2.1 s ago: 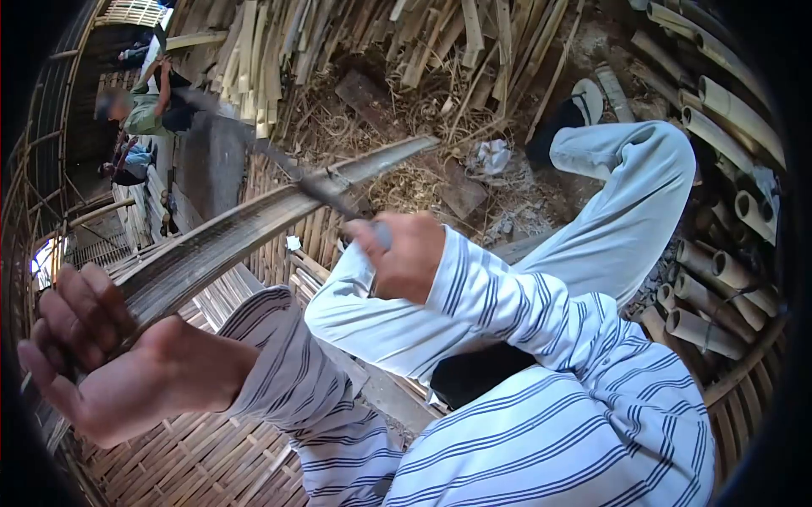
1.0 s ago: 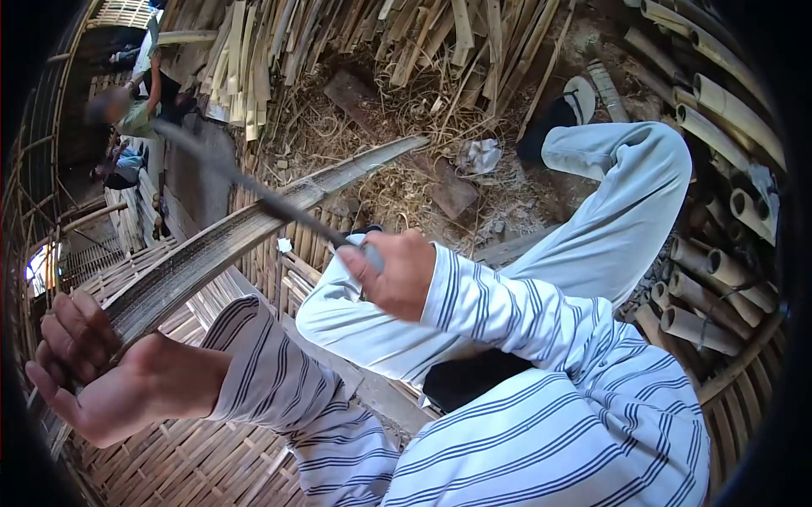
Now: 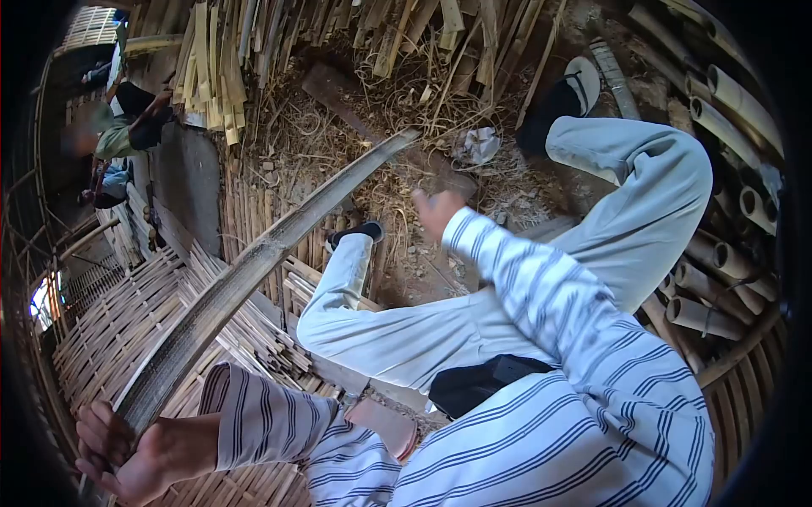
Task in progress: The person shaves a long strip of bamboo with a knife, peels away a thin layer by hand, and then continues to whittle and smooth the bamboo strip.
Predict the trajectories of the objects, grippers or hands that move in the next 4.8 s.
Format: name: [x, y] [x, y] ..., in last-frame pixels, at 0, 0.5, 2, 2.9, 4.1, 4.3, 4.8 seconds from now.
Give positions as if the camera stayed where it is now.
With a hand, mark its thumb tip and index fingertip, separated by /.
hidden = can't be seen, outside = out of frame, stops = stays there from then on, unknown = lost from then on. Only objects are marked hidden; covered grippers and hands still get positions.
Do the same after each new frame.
long knife with pale handle: [396, 169] [392, 175] [418, 144] [417, 160] [426, 183] [433, 180] [435, 152]
wide greyish bamboo strip: [251, 266] [258, 240] [148, 292] hidden [301, 378] [296, 378] [344, 353]
left hand: [96, 469]/[83, 438] [84, 433]/[90, 420] [175, 288]/[145, 269] outside [318, 377]/[306, 379] [314, 377]/[301, 378] [357, 352]/[360, 350]
right hand: [411, 199]/[428, 218] [413, 195]/[432, 218] [420, 180]/[439, 198] [429, 184]/[451, 199] [446, 197]/[462, 209] [454, 193]/[468, 204] [472, 187]/[484, 196]

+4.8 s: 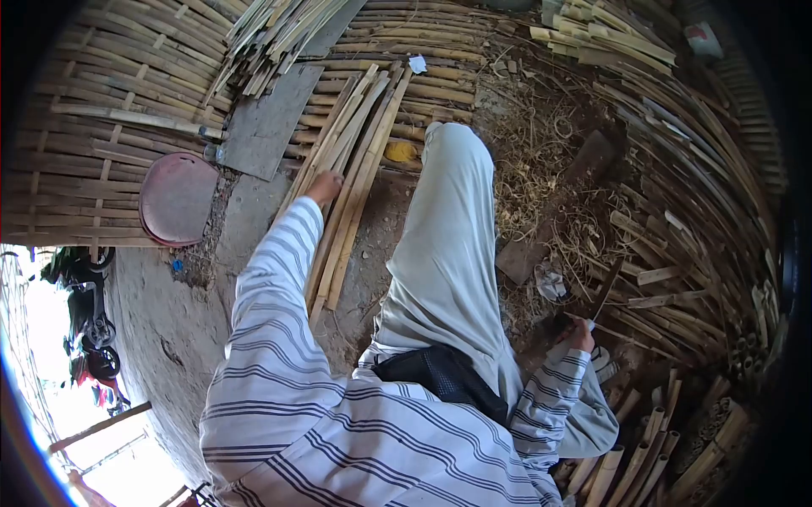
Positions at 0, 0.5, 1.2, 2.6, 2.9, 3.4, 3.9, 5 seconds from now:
long knife with pale handle: [605, 292] [691, 334] [697, 393] [680, 387] [679, 380] [677, 381] [677, 396] [660, 398]
wide greyish bamboo strip: [335, 162] [364, 176] hidden hidden hidden hidden hidden hidden
thin bamboo sliver: hidden hidden hidden [685, 166] [638, 137] [570, 188] [579, 218] hidden
left hand: [338, 179]/[338, 181] [330, 138]/[332, 158] [651, 242]/[648, 233] [640, 217]/[641, 213] [604, 170]/[601, 160] [545, 213]/[540, 211] [580, 224]/[566, 230] [645, 320]/[638, 298]
right hand: [580, 315]/[572, 324] [651, 341]/[646, 349] [685, 386]/[677, 393] [679, 385]/[673, 392] [677, 379]/[672, 387] [673, 380]/[669, 386] [677, 383]/[674, 379] [668, 397]/[666, 398]

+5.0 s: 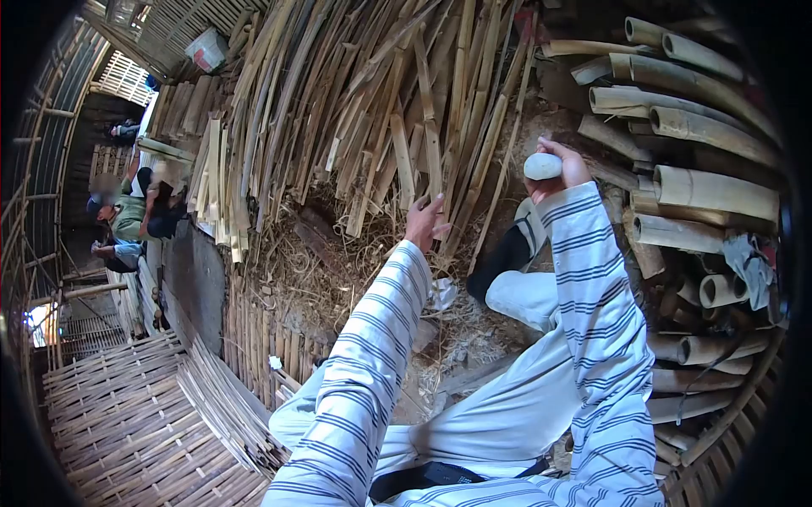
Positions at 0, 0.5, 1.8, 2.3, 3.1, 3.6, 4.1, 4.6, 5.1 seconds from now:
long knife with pale handle: [543, 165] [542, 166] [524, 160] [520, 162] [549, 170] [562, 161] [537, 151] [512, 178] [508, 189]
narrow brownish bamboo slat: [378, 79] [378, 79] [386, 42] [391, 65] [382, 52] [382, 52] [382, 52] hidden hidden
long yellowish bamboo strip: [483, 133] [483, 133] [483, 133] [483, 133] [483, 133] [488, 118] [448, 141] [207, 356] [187, 450]
left hand: [441, 197]/[425, 199] [425, 197]/[409, 200] [354, 125]/[356, 125] [357, 160]/[357, 157] [413, 230]/[396, 220] [503, 222]/[485, 212] [438, 248]/[437, 241] [230, 417]/[235, 405] [227, 461]/[223, 433]
right hand: [542, 139]/[544, 144] [542, 142]/[543, 146] [524, 132]/[525, 136] [520, 137]/[522, 141] [552, 150]/[550, 152] [567, 136]/[567, 138] [540, 128]/[541, 130] [504, 153]/[504, 158] [497, 173]/[499, 180]

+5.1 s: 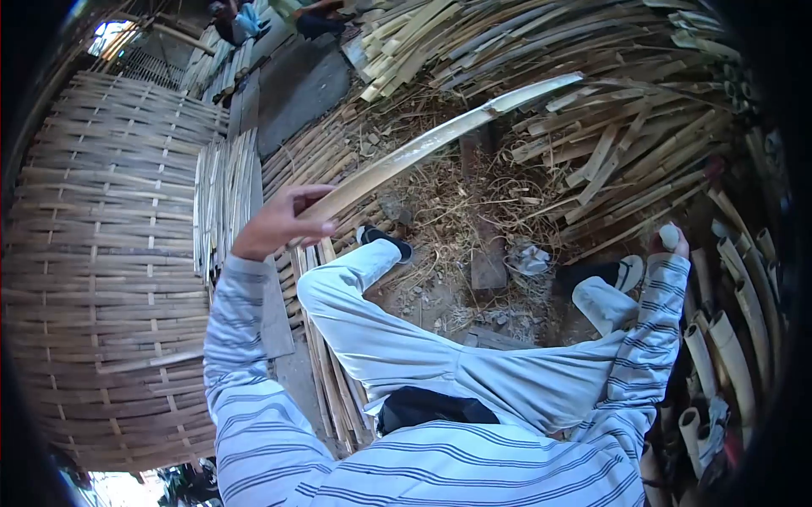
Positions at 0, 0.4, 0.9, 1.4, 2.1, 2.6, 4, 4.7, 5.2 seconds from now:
long knife with pale handle: [670, 234] [666, 235] [664, 238] [663, 237] [660, 239] [659, 238] [659, 239] [656, 240] [652, 221]
long yellowish bamboo strip: [419, 148] [462, 108] [402, 136] [375, 146] [399, 89] [406, 58] [405, 60] [407, 78] [415, 105]
left hand: [333, 224]/[338, 195] [236, 209]/[251, 142] [197, 105]/[212, 61] [163, 87]/[174, 44] [239, 25]/outside outside outside outside [287, 7]/outside
right hand: [672, 221]/[670, 225] [671, 220]/[670, 224] [669, 224]/[666, 226] [668, 224]/[666, 225] [665, 226]/[661, 227] [665, 227]/[661, 227] [664, 227]/[661, 229] [660, 227]/[657, 230] [636, 220]/[635, 227]

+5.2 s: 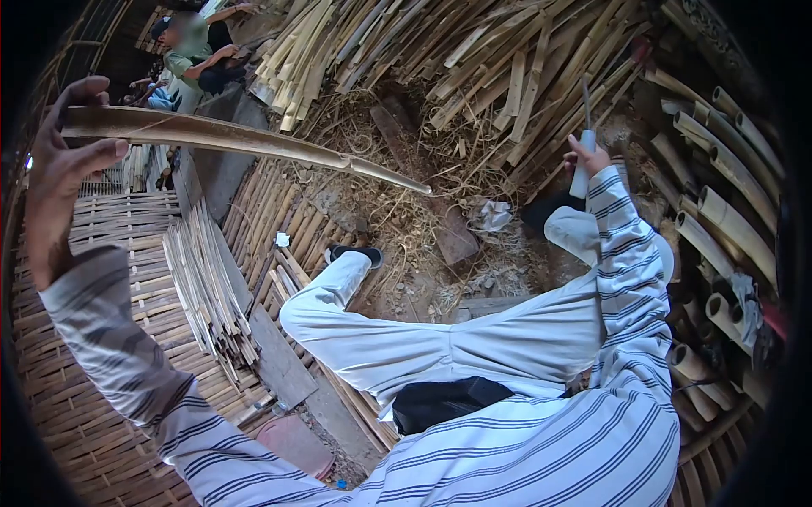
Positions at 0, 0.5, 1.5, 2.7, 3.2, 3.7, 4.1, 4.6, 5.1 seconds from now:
long knife with pale handle: [587, 129] [494, 153] [339, 190] [341, 202] [345, 201] [341, 202] [365, 213] stops
long yellowish bamboo strip: [266, 144] [229, 190] [246, 176] [242, 186] [258, 189] stops
left hand: [119, 139]/[108, 86] [62, 176]/[89, 160] [62, 173]/[89, 180] [57, 204]/[83, 205] [64, 229]/[83, 225] [63, 216]/[84, 211] [63, 201]/[85, 201] [60, 197]/[83, 196] [60, 199]/[81, 204]
right hand: [569, 135]/[573, 143] [495, 191]/[504, 202] [373, 244]/[384, 249] [373, 259]/[390, 266] [367, 257]/[385, 264] [366, 262]/[388, 266] [405, 275]/[419, 281] [402, 267]/[413, 277] [399, 270]/[415, 276]

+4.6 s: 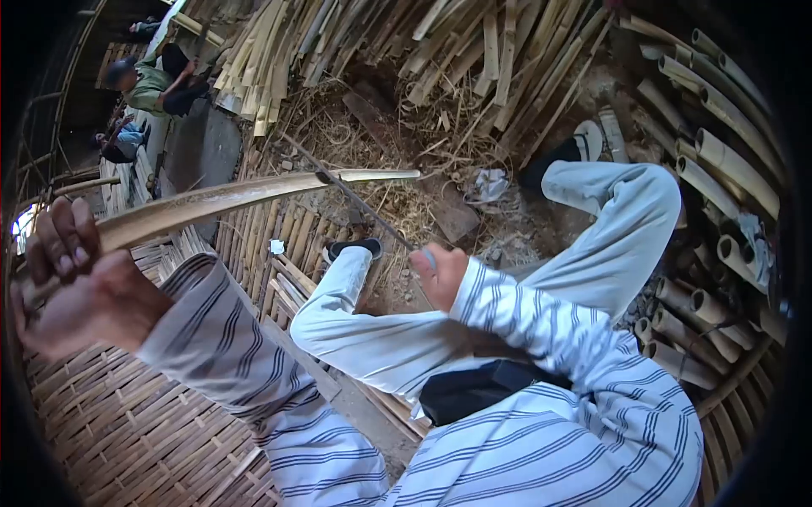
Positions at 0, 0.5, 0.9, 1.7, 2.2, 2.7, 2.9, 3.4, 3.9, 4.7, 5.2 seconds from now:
long knife with pale handle: [358, 203] [355, 203] [261, 217] [391, 196] [412, 203] [395, 208] [381, 197] [405, 196] [388, 198] [404, 200] [399, 207]
long yellowish bamboo strip: [235, 195] [235, 199] [246, 188] [255, 190] [261, 206] [256, 226] [255, 225] [258, 216] [258, 221] [263, 220] [266, 219]
left hand: [21, 273]/[42, 263] [21, 275]/[43, 274] [18, 275]/[43, 257] [30, 284]/[50, 288] [52, 325]/[66, 315] [63, 322]/[78, 320] [72, 337]/[84, 333] [66, 327]/[78, 323] [71, 337]/[83, 332] [62, 336]/[78, 334] [65, 362]/[82, 347]
right hand: [411, 259]/[424, 266] [409, 262]/[426, 265] [356, 291]/[379, 284] [408, 242]/[422, 256] [424, 225]/[435, 244] [407, 231]/[421, 248] [402, 227]/[417, 244] [417, 218]/[429, 236] [410, 227]/[424, 236] [419, 223]/[432, 235] [414, 216]/[424, 234]

